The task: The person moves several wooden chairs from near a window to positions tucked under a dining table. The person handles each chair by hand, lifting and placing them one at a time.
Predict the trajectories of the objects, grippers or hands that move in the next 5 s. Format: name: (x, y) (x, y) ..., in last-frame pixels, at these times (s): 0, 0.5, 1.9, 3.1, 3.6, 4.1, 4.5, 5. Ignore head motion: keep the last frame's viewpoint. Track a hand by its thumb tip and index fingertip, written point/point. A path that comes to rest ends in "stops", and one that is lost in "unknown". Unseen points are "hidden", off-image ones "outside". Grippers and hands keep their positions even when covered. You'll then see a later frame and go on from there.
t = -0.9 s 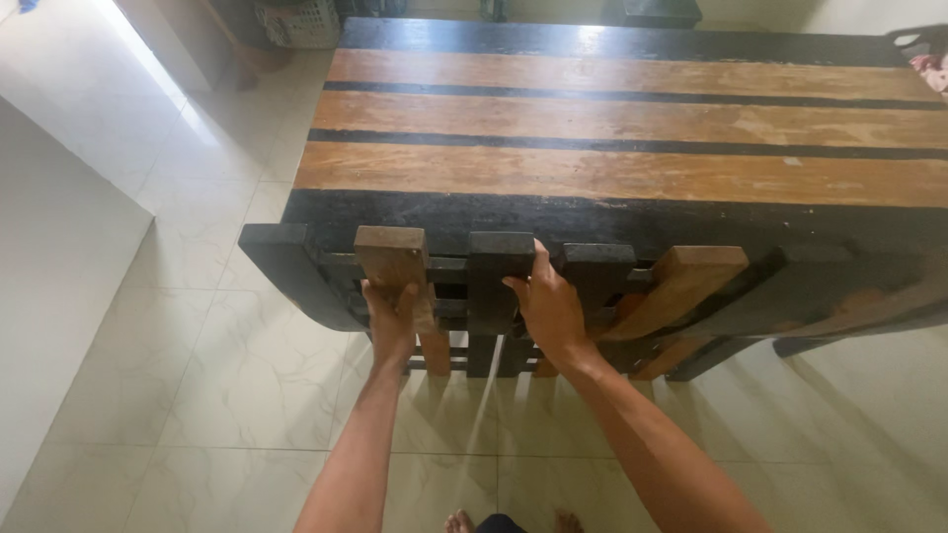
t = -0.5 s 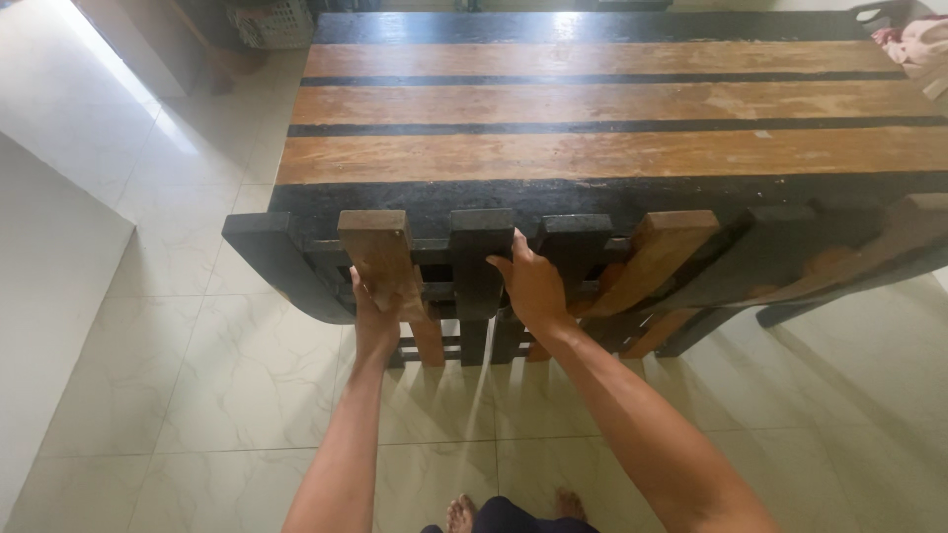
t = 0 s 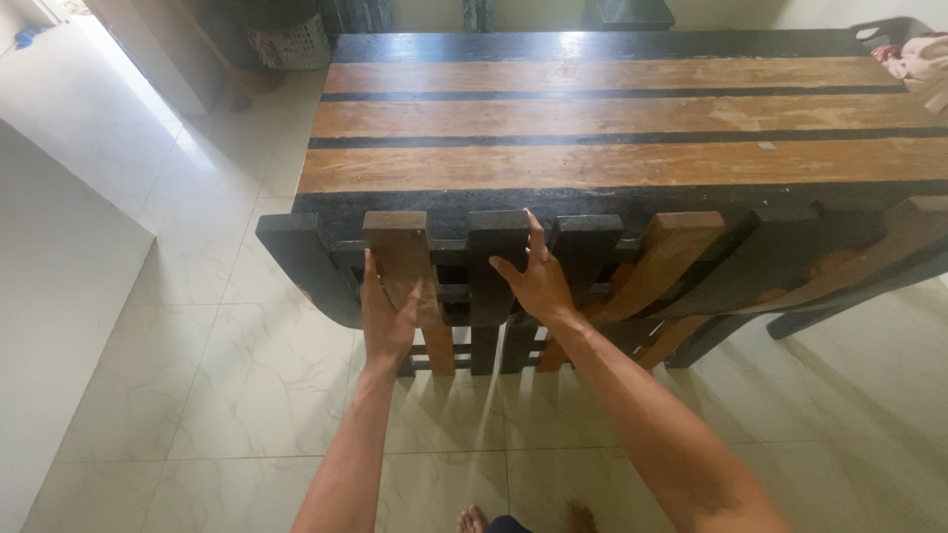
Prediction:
left hand: (420, 287)/(365, 253) (420, 307)/(365, 257) (332, 358)/(275, 330) (215, 243)/(202, 220) (217, 178)/(216, 156) (250, 106)/(251, 85) (281, 57)/(280, 40) (307, 14)/(310, 4)
right hand: (496, 260)/(528, 212) (505, 264)/(534, 227) (416, 323)/(417, 320) (261, 234)/(279, 221) (283, 186)/(306, 180) (321, 116)/(343, 116) (344, 68)/(363, 68) (356, 21)/(375, 23)

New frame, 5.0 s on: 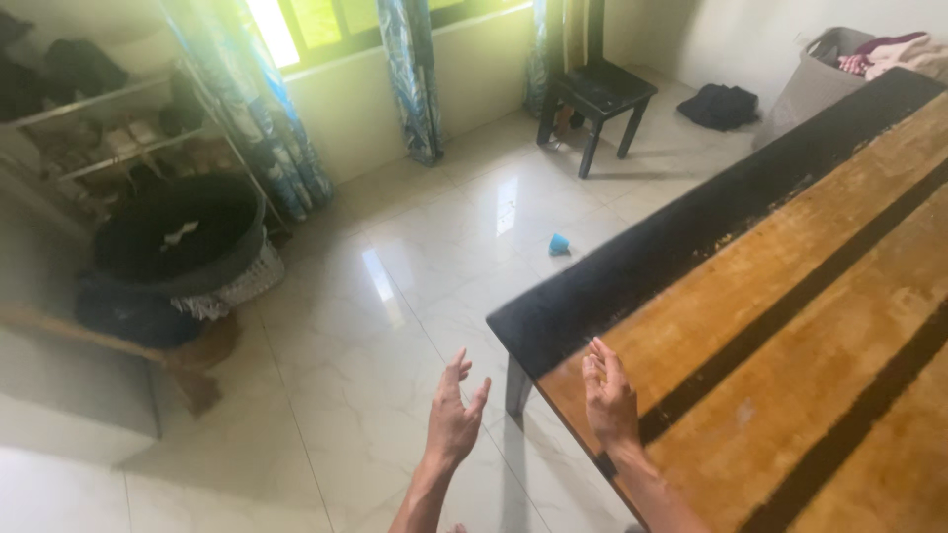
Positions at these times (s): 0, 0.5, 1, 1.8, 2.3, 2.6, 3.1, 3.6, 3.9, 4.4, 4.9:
black wooden chair with brown back slat: (597, 81) (597, 81) (597, 81) (597, 81) (597, 81) (597, 81) (597, 81) (597, 81) (597, 81) (597, 81) (626, 75)
left hand: (487, 382)/(462, 348) (450, 271)/(435, 244) (460, 190)/(450, 170) (488, 100)/(485, 87) (522, 62)/(518, 51) (535, 43)/(531, 34) (551, 10)/(550, 3) outside outside outside outside
right hand: (590, 362)/(597, 341) (540, 266)/(551, 256) (527, 185)/(541, 179) (536, 102)/(552, 102) (566, 65)/(579, 65) (572, 44)/(585, 44) (584, 16)/(597, 16) outside outside outside outside

